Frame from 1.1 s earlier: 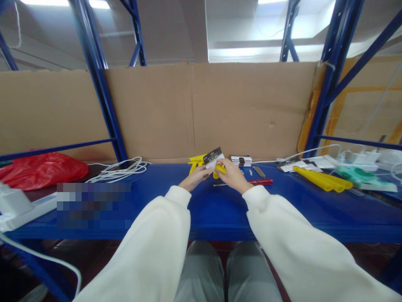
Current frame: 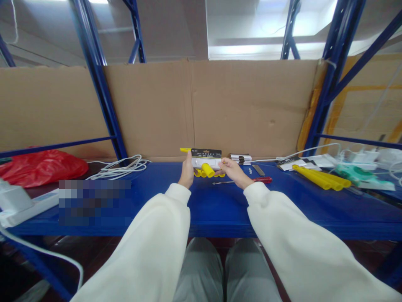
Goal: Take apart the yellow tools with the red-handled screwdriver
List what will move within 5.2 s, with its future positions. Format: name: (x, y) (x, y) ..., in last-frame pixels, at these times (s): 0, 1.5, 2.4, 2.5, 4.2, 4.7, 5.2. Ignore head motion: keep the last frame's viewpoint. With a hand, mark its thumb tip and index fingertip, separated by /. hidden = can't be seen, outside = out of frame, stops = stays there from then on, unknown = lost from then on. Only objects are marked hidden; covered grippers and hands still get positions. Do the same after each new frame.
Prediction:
yellow T-shaped scraper tool: (205, 167) (191, 166) (192, 167) (192, 166) (196, 169) (198, 174) (199, 177)
black and white card sleeve: (206, 158) (213, 168) (229, 153) (233, 150) (241, 155) stops
left hand: (189, 147)/(200, 156) (194, 163)/(187, 156) (195, 161)/(191, 156) (195, 161)/(191, 156) (202, 159)/(202, 160) (201, 166)/(202, 163) unknown
right hand: (213, 161)/(220, 165) (222, 161)/(224, 158) (236, 149)/(240, 150) (240, 147)/(244, 148) (247, 163)/(243, 160) (250, 168)/(248, 172) (245, 182)/(246, 179)

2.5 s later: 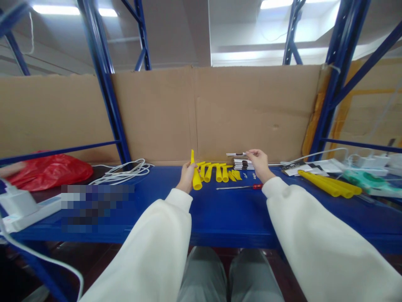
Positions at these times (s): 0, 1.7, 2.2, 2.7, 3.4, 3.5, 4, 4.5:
yellow T-shaped scraper tool: (195, 171) (199, 173) (201, 179) (202, 182) (203, 186) stops
black and white card sleeve: (236, 154) (244, 159) stops
left hand: (198, 166)/(195, 160) (205, 163)/(205, 164) (204, 171)/(206, 168) unknown
right hand: (244, 151)/(248, 152) (251, 168)/(247, 164) (254, 173)/(253, 177) (249, 187)/(250, 185) (251, 188)/(253, 186) (251, 187)/(253, 186) (246, 185)/(250, 182) (246, 184)/(250, 182)

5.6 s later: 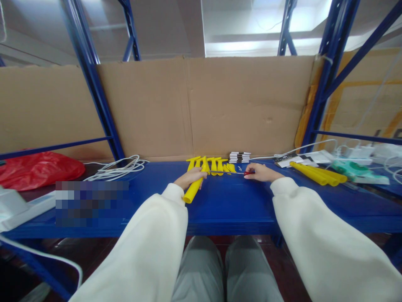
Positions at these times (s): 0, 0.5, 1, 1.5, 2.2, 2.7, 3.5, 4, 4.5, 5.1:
right hand: (241, 177)/(245, 175) (244, 177)/(247, 173) (245, 177)/(247, 175) (246, 177)/(246, 176) stops

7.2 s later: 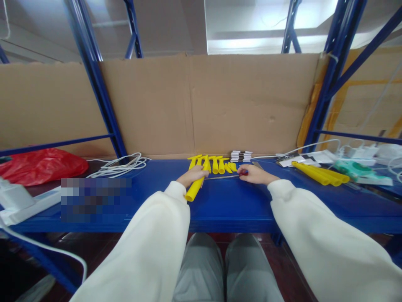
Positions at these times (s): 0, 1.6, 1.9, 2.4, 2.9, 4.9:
yellow T-shaped scraper tool: (200, 178) (200, 176) (201, 176) (201, 177) (201, 177) (221, 161)
left hand: (208, 176)/(209, 174) (208, 173)/(210, 171) (208, 173)/(211, 171) (208, 174)/(211, 172) (208, 174)/(211, 171) (227, 155)/(230, 156)
right hand: (240, 176)/(236, 175) (220, 164)/(218, 167) (248, 165)/(246, 167) unknown

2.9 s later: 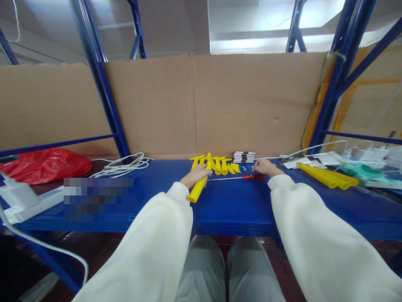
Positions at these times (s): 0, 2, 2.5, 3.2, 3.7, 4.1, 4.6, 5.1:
yellow T-shaped scraper tool: (203, 178) (224, 162) (200, 169) (202, 176) stops
red-handled screwdriver: (242, 178) (242, 178) (242, 178) (242, 178) (242, 178) (245, 173) (245, 165) (246, 165)
left hand: (211, 174)/(213, 171) (230, 155)/(233, 157) (206, 162)/(207, 161) (209, 170)/(208, 164) (209, 171)/(207, 164) unknown
right hand: (254, 168)/(253, 170) (248, 170)/(245, 172) (248, 168)/(243, 171) (244, 175)/(246, 176) (241, 181)/(242, 179) (243, 176)/(245, 173) (245, 168)/(245, 167) (245, 167)/(245, 166)

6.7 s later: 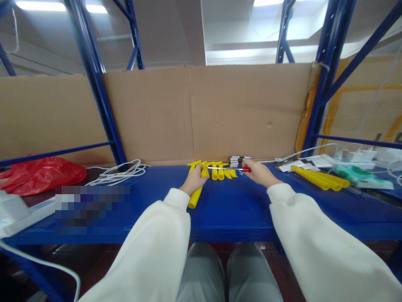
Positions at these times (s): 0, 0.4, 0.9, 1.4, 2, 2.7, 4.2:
right hand: (245, 171)/(242, 169) (245, 171)/(242, 169) (245, 171)/(242, 170) (245, 172)/(244, 172) (246, 174)/(245, 175) (246, 176)/(245, 177) (245, 178)/(244, 178)

